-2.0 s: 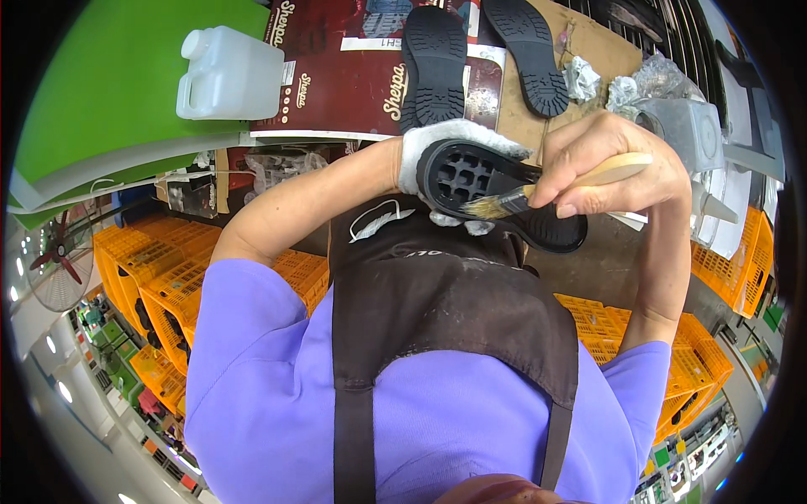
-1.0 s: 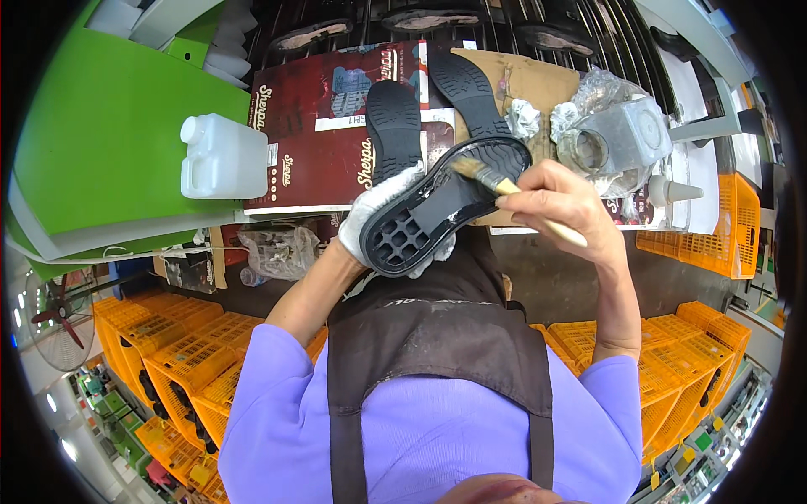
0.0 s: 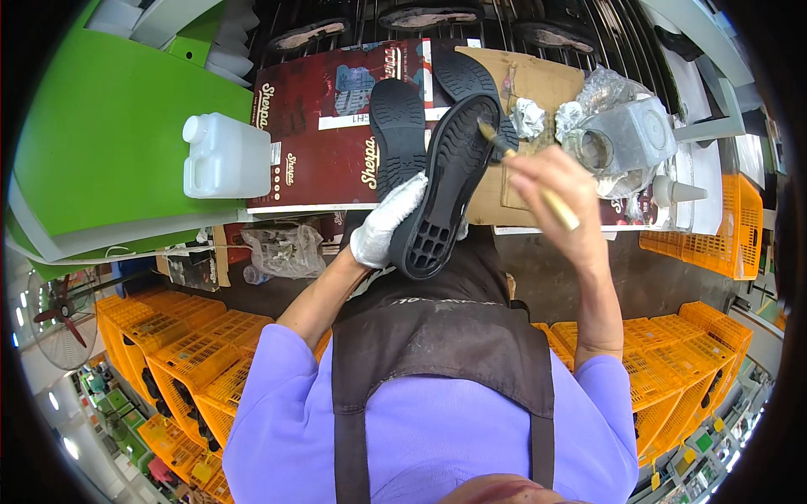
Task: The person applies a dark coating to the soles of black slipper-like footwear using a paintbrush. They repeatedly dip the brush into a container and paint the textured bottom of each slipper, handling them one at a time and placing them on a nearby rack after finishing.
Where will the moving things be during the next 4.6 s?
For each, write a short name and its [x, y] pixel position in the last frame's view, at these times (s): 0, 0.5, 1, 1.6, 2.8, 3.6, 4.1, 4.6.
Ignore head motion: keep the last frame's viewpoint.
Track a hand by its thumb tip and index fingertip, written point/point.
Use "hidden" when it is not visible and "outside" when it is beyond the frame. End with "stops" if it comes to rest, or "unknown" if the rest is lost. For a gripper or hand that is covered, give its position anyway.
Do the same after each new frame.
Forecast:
wooden-handled paintbrush: [527, 173] [529, 153] [511, 168] [495, 190] [462, 252] [457, 247] [493, 188] [584, 161]
black rubber sole: [448, 185] [444, 191] [442, 195] [437, 178] [432, 172] [432, 171] [433, 166] [400, 115]
left hand: [418, 179]/[457, 185] [405, 175]/[454, 189] [407, 177]/[453, 191] [406, 174]/[444, 173] [391, 160]/[437, 163] [391, 156]/[438, 158] [387, 159]/[437, 164] [313, 131]/[411, 110]
right hand: [513, 184]/[512, 162] [518, 160]/[514, 144] [505, 183]/[496, 165] [482, 196]/[477, 182] [474, 275]/[452, 264] [466, 264]/[448, 253] [497, 190]/[484, 186] [605, 163]/[591, 156]

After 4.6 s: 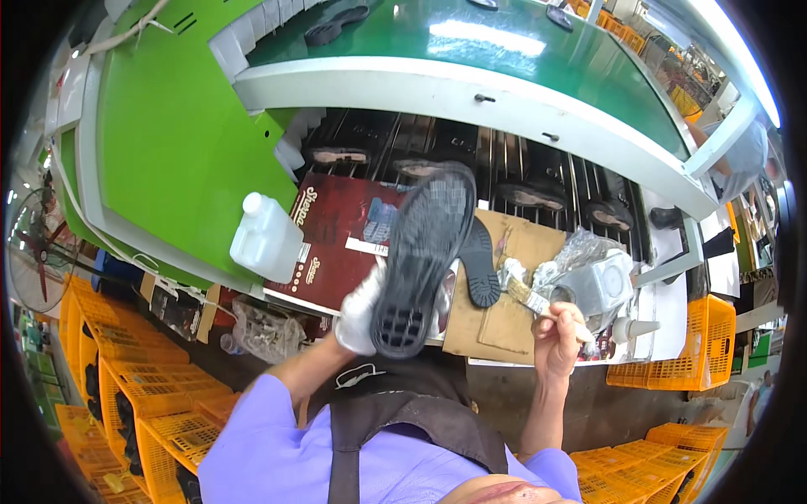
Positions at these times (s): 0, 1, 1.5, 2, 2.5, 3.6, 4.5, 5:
wooden-handled paintbrush: [549, 311] [558, 331] [575, 309] [579, 324] [566, 329] [579, 337] [580, 337] [574, 341]
black rubber sole: [422, 258] hidden hidden hidden [458, 26] stops
black rubber sole: [479, 262] [479, 250] [417, 241] [428, 239] [445, 265] [463, 278] [455, 268] [456, 268]
left hand: [373, 257]/[439, 264] [500, 307]/[499, 275] [393, 227]/[413, 232] [382, 240]/[428, 250] [421, 273]/[448, 250] [464, 301]/[471, 263] [463, 296]/[464, 261] [470, 294]/[474, 270]
right hand: [564, 313]/[554, 308] [562, 328]/[556, 321] [567, 300]/[570, 304] [570, 315]/[569, 318] [557, 332]/[558, 322] [574, 330]/[573, 327] [582, 332]/[578, 329] [570, 336]/[572, 330]

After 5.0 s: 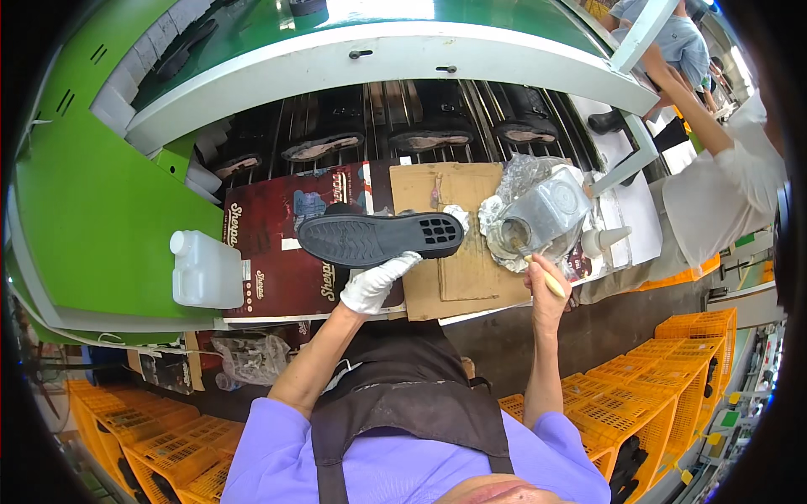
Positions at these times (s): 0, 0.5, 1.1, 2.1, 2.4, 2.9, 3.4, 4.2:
wooden-handled paintbrush: [540, 268] [534, 273] [532, 271] [530, 264] [480, 277] [472, 276] [457, 282] [434, 293]
black rubber sole: [380, 237] [375, 239] [376, 239] [377, 243] [382, 253] [389, 260] [392, 264] [403, 264]
left hand: [409, 257]/[406, 231] [394, 258]/[396, 241] [393, 260]/[381, 225] [392, 263]/[411, 248] [424, 276]/[418, 246] [436, 278]/[427, 243] [438, 283]/[434, 249] [432, 285]/[429, 248]
right hand: [534, 265]/[535, 258] [527, 271]/[529, 262] [522, 267]/[524, 258] [533, 272]/[532, 254] [469, 293]/[481, 269] [453, 289]/[469, 266] [437, 294]/[454, 269] [418, 305]/[431, 280]

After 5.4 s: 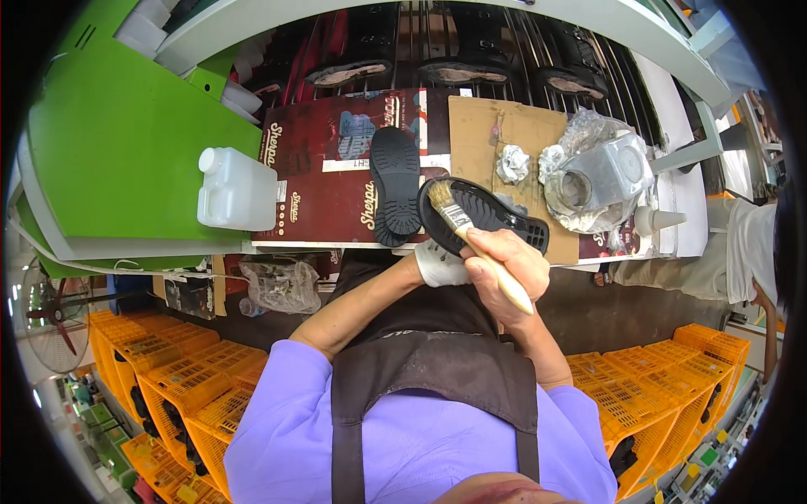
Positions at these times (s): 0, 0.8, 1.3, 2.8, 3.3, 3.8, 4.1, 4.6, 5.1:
wooden-handled paintbrush: [479, 246] [504, 230] [518, 213] [498, 226] [486, 237] [484, 252] [485, 258] stops
black rubber sole: [482, 219] [484, 250] [479, 254] [453, 218] [447, 202] [443, 197] [447, 203] [463, 226] [469, 247]
left hand: [486, 272]/[488, 266] [478, 306]/[501, 279] [456, 307]/[497, 278] [425, 205]/[462, 212] [417, 183]/[455, 192] [417, 175]/[457, 185] [421, 175]/[455, 176] [455, 197]/[484, 196] [466, 236]/[486, 233]
right hand: [460, 259]/[473, 233] [489, 245]/[494, 223] [509, 226]/[507, 207] [493, 232]/[485, 217] [477, 246]/[474, 232] [474, 264]/[472, 247] [476, 272]/[472, 252] [486, 276]/[476, 255] [489, 283]/[473, 264]

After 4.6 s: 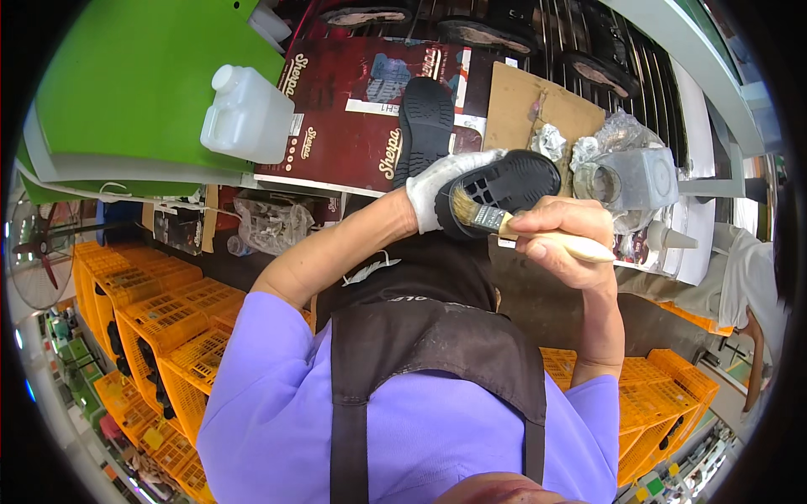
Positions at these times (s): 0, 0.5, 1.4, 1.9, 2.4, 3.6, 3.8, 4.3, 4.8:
wooden-handled paintbrush: [527, 231] [523, 234] [524, 247] [575, 247] [557, 221] [545, 206] [564, 187] [562, 180] [560, 216]
black rubber sole: [497, 193] [495, 217] [484, 254] [483, 216] [494, 204] [482, 171] [483, 174] [488, 177] [486, 162]
left hand: [495, 161]/[524, 167] [495, 204]/[514, 206] [480, 237]/[503, 238] [483, 176]/[502, 211] [468, 157]/[505, 191] [460, 156]/[488, 177] [455, 154]/[491, 175] [458, 152]/[495, 175] [455, 134]/[495, 155]
right hand: [524, 250]/[518, 225] [525, 258]/[513, 234] [533, 268]/[514, 258] [581, 264]/[569, 248] [551, 241]/[548, 224] [534, 212]/[533, 198] [552, 191]/[556, 178] [567, 178]/[553, 173] [553, 225]/[550, 212]

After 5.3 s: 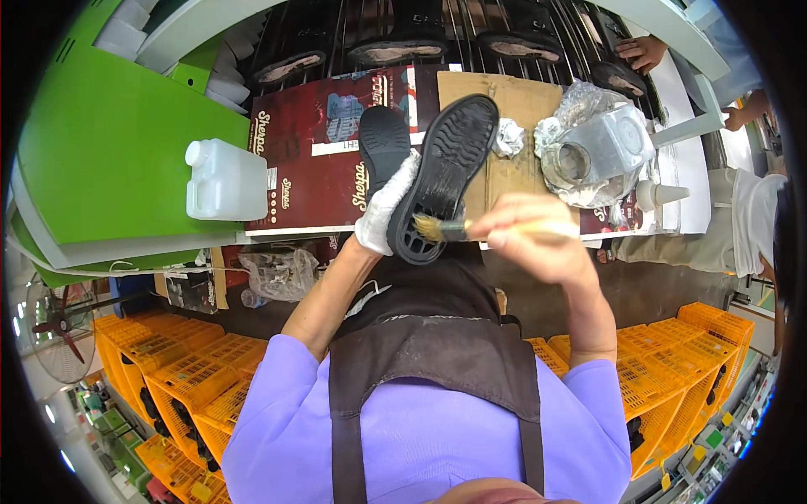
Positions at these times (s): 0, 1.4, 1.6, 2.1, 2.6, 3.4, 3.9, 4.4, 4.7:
wooden-handled paintbrush: [489, 232] [478, 177] [481, 192] [488, 175] [510, 156] [509, 123] [466, 222] [552, 171] [515, 194]
black rubber sole: [441, 179] [433, 177] [437, 180] [440, 180] [440, 183] [436, 177] [421, 160] outside outside
left hand: [405, 157]/[450, 164] [388, 153]/[431, 152] [394, 154]/[439, 155] [399, 155]/[442, 159] [403, 157]/[447, 160] [407, 167]/[441, 168] [381, 144]/[428, 143] unknown
right hand: [491, 242]/[480, 233] [489, 198]/[468, 180] [493, 215]/[472, 203] [492, 191]/[476, 175] [502, 167]/[493, 150] [498, 122]/[496, 119] [463, 240]/[450, 224] [556, 182]/[544, 168] [520, 198]/[508, 189]

